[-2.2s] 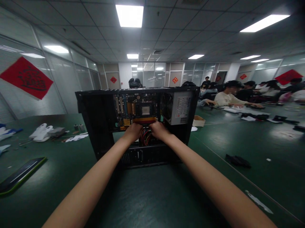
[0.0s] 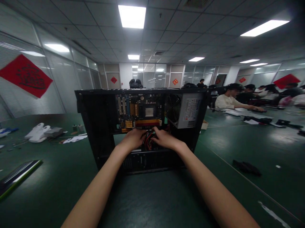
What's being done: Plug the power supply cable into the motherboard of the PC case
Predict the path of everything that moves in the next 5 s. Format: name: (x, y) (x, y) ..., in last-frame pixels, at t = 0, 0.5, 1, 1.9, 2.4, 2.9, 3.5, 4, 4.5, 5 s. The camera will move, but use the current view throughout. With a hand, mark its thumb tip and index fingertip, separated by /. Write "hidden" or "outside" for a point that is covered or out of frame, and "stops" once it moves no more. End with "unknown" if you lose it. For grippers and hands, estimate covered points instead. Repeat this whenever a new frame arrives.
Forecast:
left hand: (146, 136)/(149, 134) (145, 137)/(148, 134) (146, 136)/(147, 135) (143, 134)/(144, 134) (143, 133)/(143, 134) (143, 132)/(143, 135) (144, 131)/(143, 134) (151, 138)/(149, 140) (146, 137)/(143, 145) (139, 135)/(138, 141)
right hand: (152, 139)/(152, 132) (152, 138)/(151, 132) (152, 139)/(151, 132) (154, 133)/(153, 133) (155, 132)/(154, 134) (157, 134)/(154, 134) (154, 130)/(155, 133) (171, 152)/(176, 150) (171, 150)/(176, 151) (167, 153)/(172, 154)

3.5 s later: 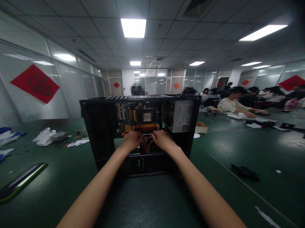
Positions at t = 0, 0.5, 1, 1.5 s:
left hand: (143, 136)/(142, 138) (148, 142)/(147, 144) (144, 141)/(141, 149) (137, 139)/(137, 145)
right hand: (152, 134)/(154, 137) (168, 156)/(173, 154) (168, 154)/(173, 155) (163, 156)/(169, 158)

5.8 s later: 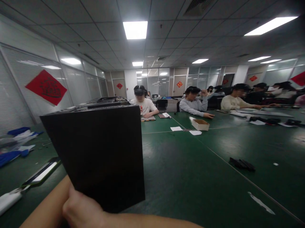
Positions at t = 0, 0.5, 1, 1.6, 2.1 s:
black open PC case: (98, 155) (133, 136) (135, 130) (139, 130) (138, 131)
right hand: (75, 207)/(75, 206) (119, 183)/(124, 168) (158, 152)/(163, 150) (169, 146)/(171, 144) (162, 147)/(168, 145)

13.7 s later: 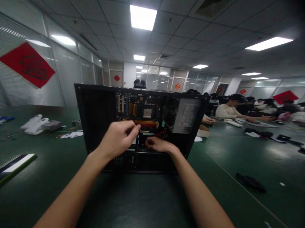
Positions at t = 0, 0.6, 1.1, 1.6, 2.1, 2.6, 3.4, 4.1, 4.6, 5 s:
multicolored power supply cable: (152, 141) (143, 135) (147, 133) (156, 125) (151, 131) (153, 127) (145, 136) (142, 141) stops
right hand: (150, 147)/(146, 147) (145, 129)/(144, 129) (148, 148)/(154, 152) (155, 124)/(151, 135) (151, 123)/(149, 142) (157, 116)/(148, 140) (151, 126)/(146, 124) (149, 136)/(148, 133) (148, 138)/(147, 136) (150, 136)/(148, 133)

